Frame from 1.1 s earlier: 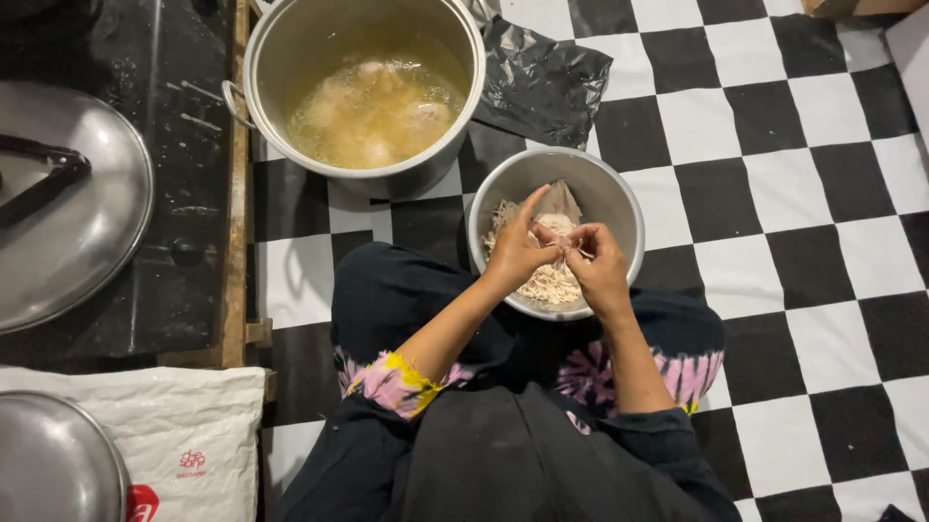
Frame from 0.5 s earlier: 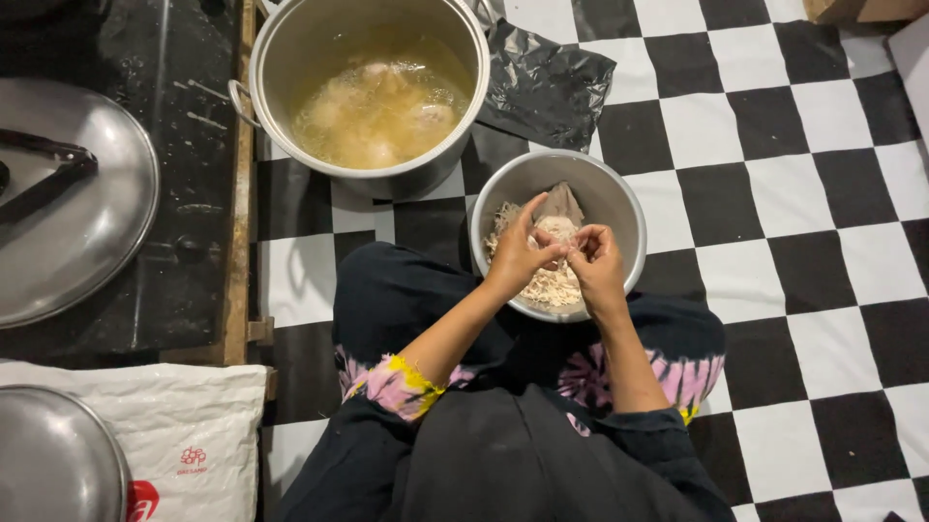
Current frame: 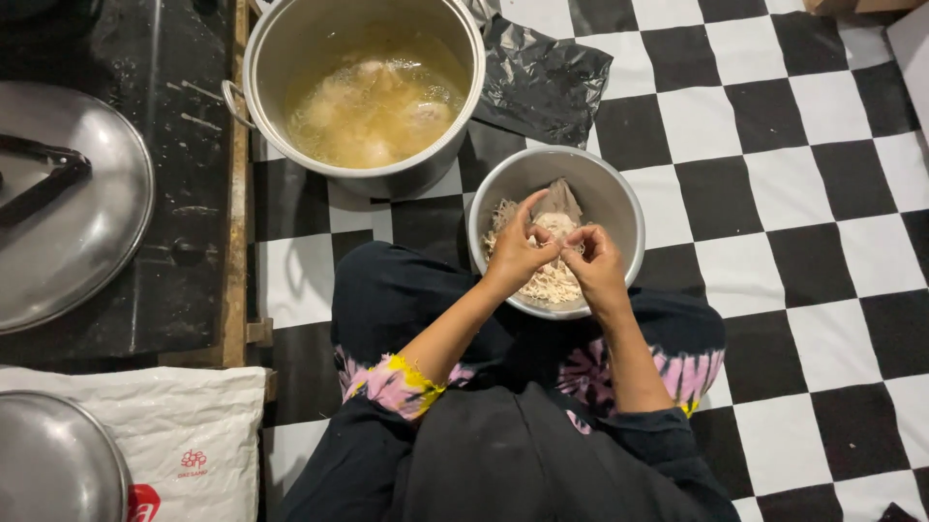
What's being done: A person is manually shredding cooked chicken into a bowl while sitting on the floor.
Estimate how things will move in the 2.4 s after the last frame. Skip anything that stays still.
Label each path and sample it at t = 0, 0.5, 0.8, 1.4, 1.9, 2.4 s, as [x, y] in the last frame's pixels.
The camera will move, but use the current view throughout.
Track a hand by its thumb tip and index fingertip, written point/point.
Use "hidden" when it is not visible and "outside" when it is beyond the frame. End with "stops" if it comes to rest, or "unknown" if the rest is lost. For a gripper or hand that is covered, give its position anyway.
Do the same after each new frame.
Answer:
left hand: [557, 247]/[542, 192] [555, 248]/[539, 191] [559, 251]/[547, 196] [557, 247]/[554, 200] [559, 249]/[555, 198] [554, 254]/[565, 198]
right hand: [563, 257]/[568, 243] [572, 254]/[576, 244] [578, 255]/[580, 235] [584, 256]/[583, 237] [579, 254]/[579, 232] [567, 251]/[571, 236]

